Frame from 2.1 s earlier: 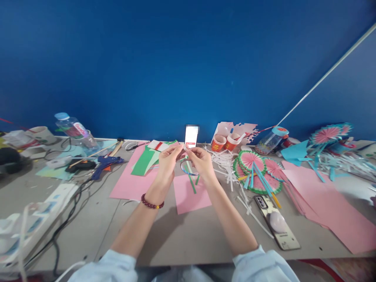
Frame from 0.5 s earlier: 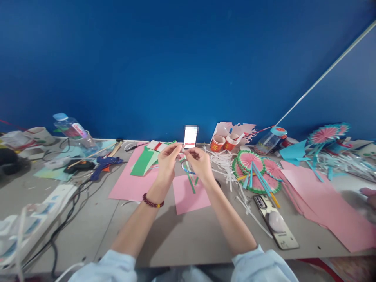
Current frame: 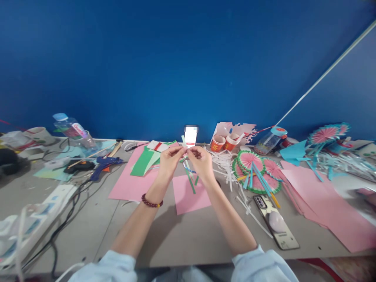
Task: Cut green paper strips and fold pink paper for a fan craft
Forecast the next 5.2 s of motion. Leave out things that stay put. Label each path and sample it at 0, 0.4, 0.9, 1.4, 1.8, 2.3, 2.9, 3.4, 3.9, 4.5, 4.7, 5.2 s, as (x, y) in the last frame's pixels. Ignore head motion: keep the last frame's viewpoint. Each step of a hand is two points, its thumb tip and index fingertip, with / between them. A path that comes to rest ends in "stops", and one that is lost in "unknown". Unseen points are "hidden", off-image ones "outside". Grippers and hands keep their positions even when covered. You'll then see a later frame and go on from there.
thin tape roll: (191, 165) (188, 168) (187, 168) (192, 164) (192, 164) (192, 164) (191, 164) (195, 163) (198, 165) stops
left hand: (188, 149)/(186, 149) (186, 147)/(185, 149) (186, 147)/(186, 150) (188, 149)/(187, 152) (188, 149)/(186, 151) (182, 146)/(181, 153) (182, 145)/(180, 151) (182, 146)/(183, 150) (184, 146)/(184, 151) (185, 147)/(186, 151) (185, 147)/(185, 153) (187, 148)/(185, 157)
right hand: (189, 151)/(187, 153) (187, 150)/(185, 153) (187, 150)/(186, 153) (190, 151)/(188, 152) (190, 154)/(186, 153) (186, 157)/(183, 159) (189, 151)/(196, 138) (192, 148)/(197, 139) (189, 151)/(187, 151) (190, 150)/(189, 148) (192, 151)/(192, 145) (190, 153)/(192, 137)

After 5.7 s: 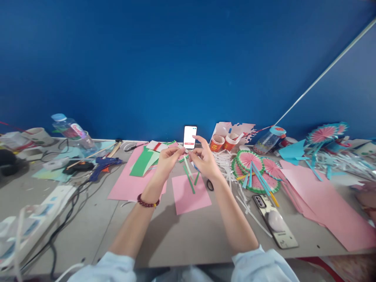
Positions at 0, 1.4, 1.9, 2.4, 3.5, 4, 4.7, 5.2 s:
right hand: (189, 152)/(192, 137) (190, 153)/(192, 137) (190, 152)/(192, 138) (191, 153)/(192, 138) (188, 154)/(186, 150) (188, 153)/(187, 153) (189, 153)/(188, 153) (188, 152)/(189, 151)

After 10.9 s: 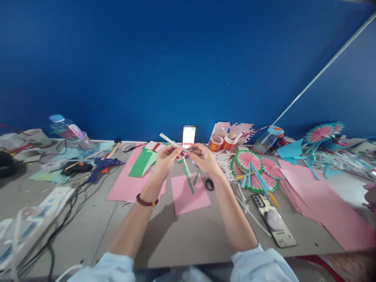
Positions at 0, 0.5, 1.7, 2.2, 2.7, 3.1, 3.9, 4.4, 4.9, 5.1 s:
left hand: (183, 147)/(183, 153) (183, 148)/(182, 154) (184, 148)/(183, 153) (183, 147)/(183, 152) (182, 147)/(182, 152) (179, 144)/(182, 149) (173, 142)/(179, 145) (185, 152)/(184, 153) (183, 148)/(183, 154) (182, 147)/(181, 153)

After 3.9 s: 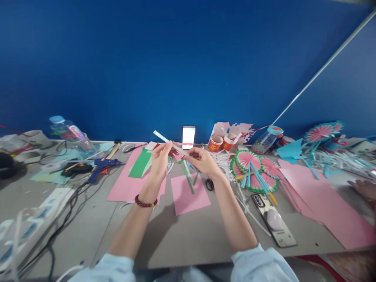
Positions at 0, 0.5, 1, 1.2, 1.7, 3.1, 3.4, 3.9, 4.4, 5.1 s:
thin tape roll: (197, 165) (197, 164) (197, 163) (196, 162) (185, 159) hidden hidden hidden hidden (192, 156)
pale green paper strip: (170, 143) (167, 145) (168, 145) (168, 145) (166, 144) (171, 144) (170, 143) (170, 142) (165, 151) (171, 147)
left hand: (173, 142)/(178, 146) (185, 152)/(184, 153) (183, 148)/(182, 154) (182, 147)/(181, 154) (177, 146)/(176, 152) (184, 153)/(183, 152) (184, 152)/(183, 152) (187, 154)/(185, 154) (188, 154)/(187, 156) (185, 150)/(184, 154)
right hand: (184, 157)/(186, 158) (185, 156)/(188, 155) (187, 154)/(188, 151) (186, 154)/(189, 149) (187, 155)/(185, 150) (186, 156)/(183, 161) (187, 155)/(182, 160) (189, 156)/(187, 161) (191, 155)/(189, 161) (198, 152)/(196, 157)

